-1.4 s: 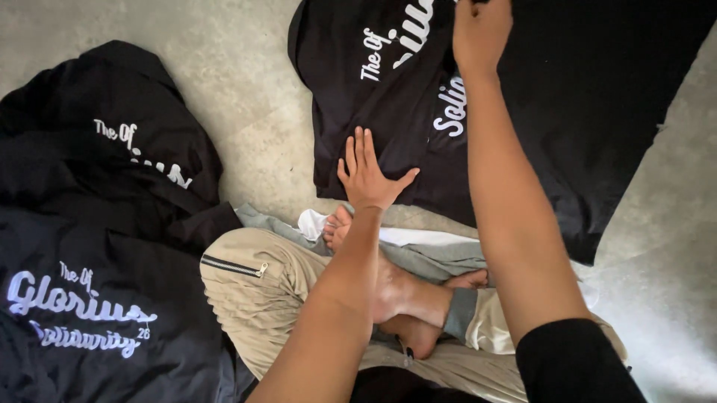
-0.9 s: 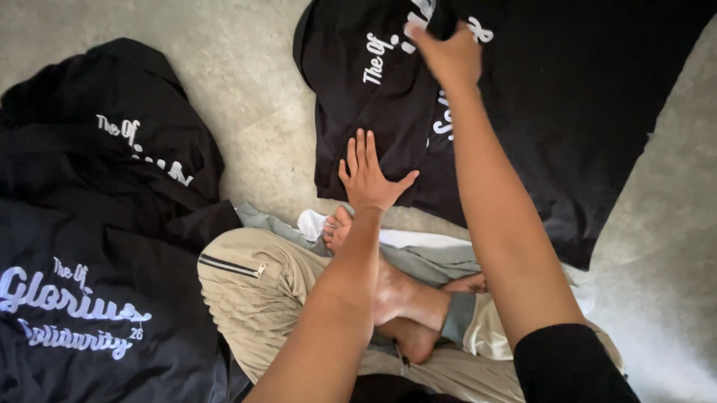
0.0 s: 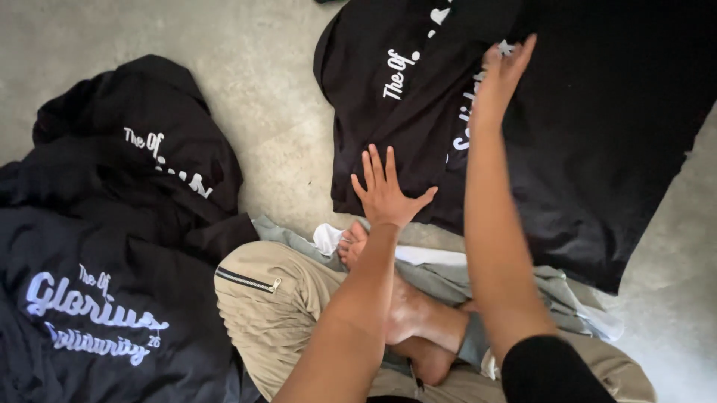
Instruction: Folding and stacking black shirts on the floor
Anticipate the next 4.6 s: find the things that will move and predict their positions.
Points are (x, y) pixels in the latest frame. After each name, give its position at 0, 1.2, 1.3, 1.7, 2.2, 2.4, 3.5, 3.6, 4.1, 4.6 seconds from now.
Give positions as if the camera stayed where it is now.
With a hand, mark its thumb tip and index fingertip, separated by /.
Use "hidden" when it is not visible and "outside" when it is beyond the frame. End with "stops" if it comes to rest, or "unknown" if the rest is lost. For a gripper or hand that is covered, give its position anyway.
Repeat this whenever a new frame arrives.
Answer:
black shirt with white lettering: (515, 118) (505, 147) (505, 147) (505, 147) (506, 133) (505, 135) (526, 140) (520, 134) (521, 118) (517, 102)
gray cloth: (437, 280) (510, 288) (508, 288) (500, 287) (447, 270) stops
left hand: (435, 189)/(388, 147) (504, 277)/(498, 266) (506, 282)/(496, 275) (488, 276)/(484, 273) (468, 230)/(469, 221) (478, 237)/(466, 223) (510, 250)/(516, 219) (475, 221)/(484, 205) (425, 184)/(368, 159) (427, 178)/(376, 152)
right hand: (493, 53)/(525, 38) (520, 276)/(522, 268) (519, 279)/(521, 273) (525, 299)/(529, 291) (603, 243)/(622, 248) (602, 236)/(606, 244) (560, 217)/(592, 190) (523, 221)/(538, 191) (497, 169)/(500, 155) (456, 35)/(466, 46)

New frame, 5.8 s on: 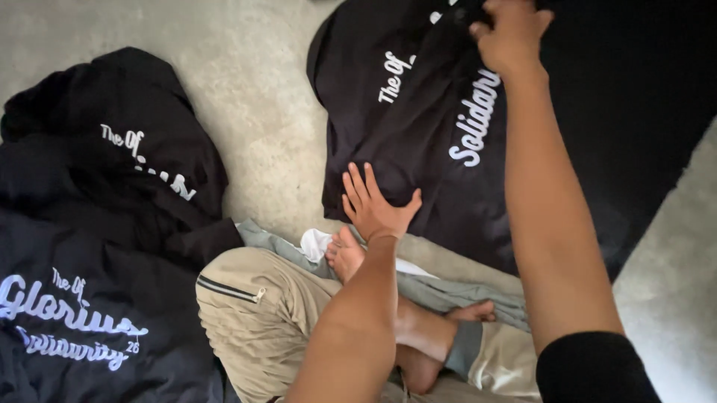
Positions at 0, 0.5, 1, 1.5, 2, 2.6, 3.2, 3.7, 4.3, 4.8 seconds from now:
black shirt with white lettering: (510, 118) (498, 142) (495, 138) (499, 146) (498, 147) (501, 142) (498, 128) (497, 127) (500, 151) (513, 133)
left hand: (416, 196)/(365, 166) (406, 203)/(361, 185) (379, 213)/(381, 204) (428, 236)/(436, 213) (429, 242)/(431, 202) (440, 246)/(452, 214) (409, 228)/(424, 214) (392, 217)/(405, 202) (391, 236)/(396, 224) (430, 163)/(430, 156)
right hand: (474, 32)/(481, 25) (510, 242)/(517, 232) (519, 219)/(533, 214) (544, 237)/(555, 230) (543, 248)/(569, 242) (492, 255)/(517, 224) (514, 258)/(514, 251) (528, 255)/(530, 248) (530, 274)/(536, 263) (567, 219)/(566, 210)

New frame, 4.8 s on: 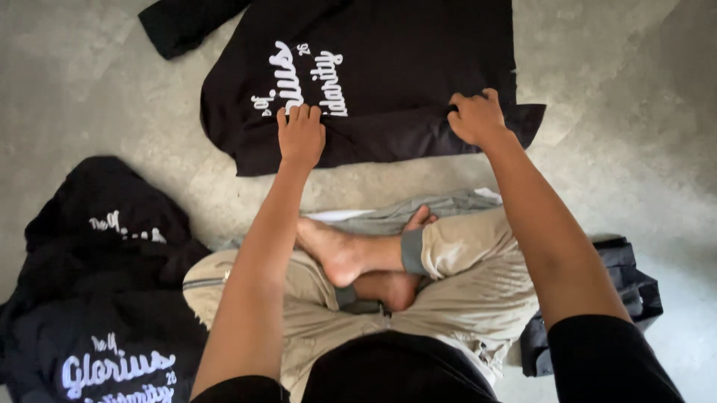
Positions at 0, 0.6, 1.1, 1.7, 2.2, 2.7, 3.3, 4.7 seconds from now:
black shirt with white lettering: (364, 73) (366, 76) (370, 79) (371, 76) (366, 76) (376, 71) (387, 69) (380, 95)
left hand: (318, 125)/(315, 120) (319, 121)/(313, 117) (322, 118)/(317, 116) (310, 109)/(306, 109) (353, 114)/(344, 116) (372, 125)/(366, 102) (300, 135)/(280, 117) (373, 195)/(368, 167)
right hand: (453, 113)/(454, 108) (335, 137)/(341, 104) (458, 109)/(478, 82) (495, 99)/(505, 85) (516, 101)/(521, 105) (423, 123)/(431, 94) (458, 126)/(469, 95) (414, 175)/(410, 149)

